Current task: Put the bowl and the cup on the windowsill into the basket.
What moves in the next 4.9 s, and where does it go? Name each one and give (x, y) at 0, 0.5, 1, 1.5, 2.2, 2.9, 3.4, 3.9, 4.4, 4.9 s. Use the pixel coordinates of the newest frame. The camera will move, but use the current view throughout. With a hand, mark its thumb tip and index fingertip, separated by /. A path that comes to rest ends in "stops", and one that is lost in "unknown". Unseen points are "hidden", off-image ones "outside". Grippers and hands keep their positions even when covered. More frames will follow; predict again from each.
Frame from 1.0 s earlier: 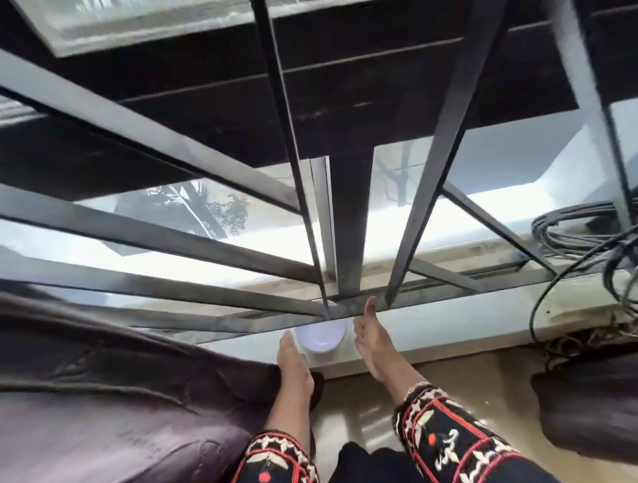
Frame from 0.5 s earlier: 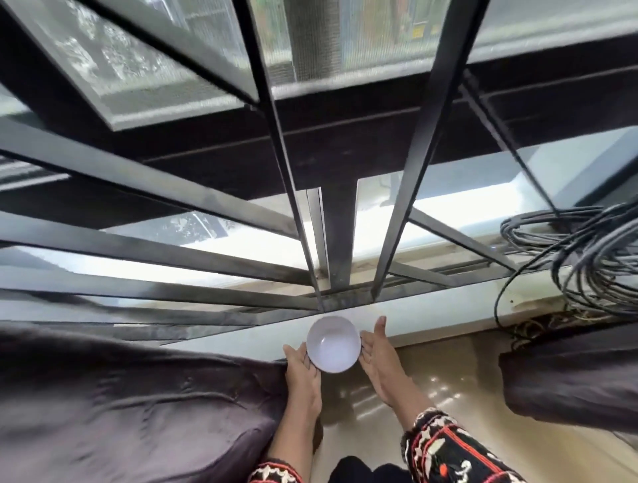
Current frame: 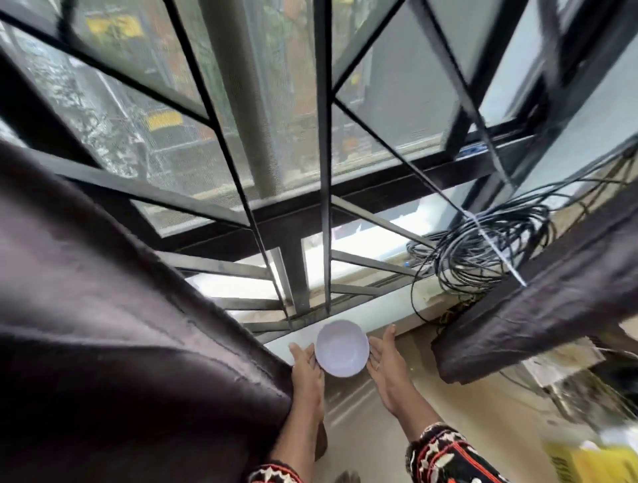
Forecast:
small white bowl: (342, 349) (373, 450) outside outside hidden outside outside outside outside outside
left hand: (294, 344)/(317, 343) (297, 454)/(332, 439) outside outside unknown
right hand: (386, 328)/(360, 342) (454, 454)/(414, 438) outside outside unknown

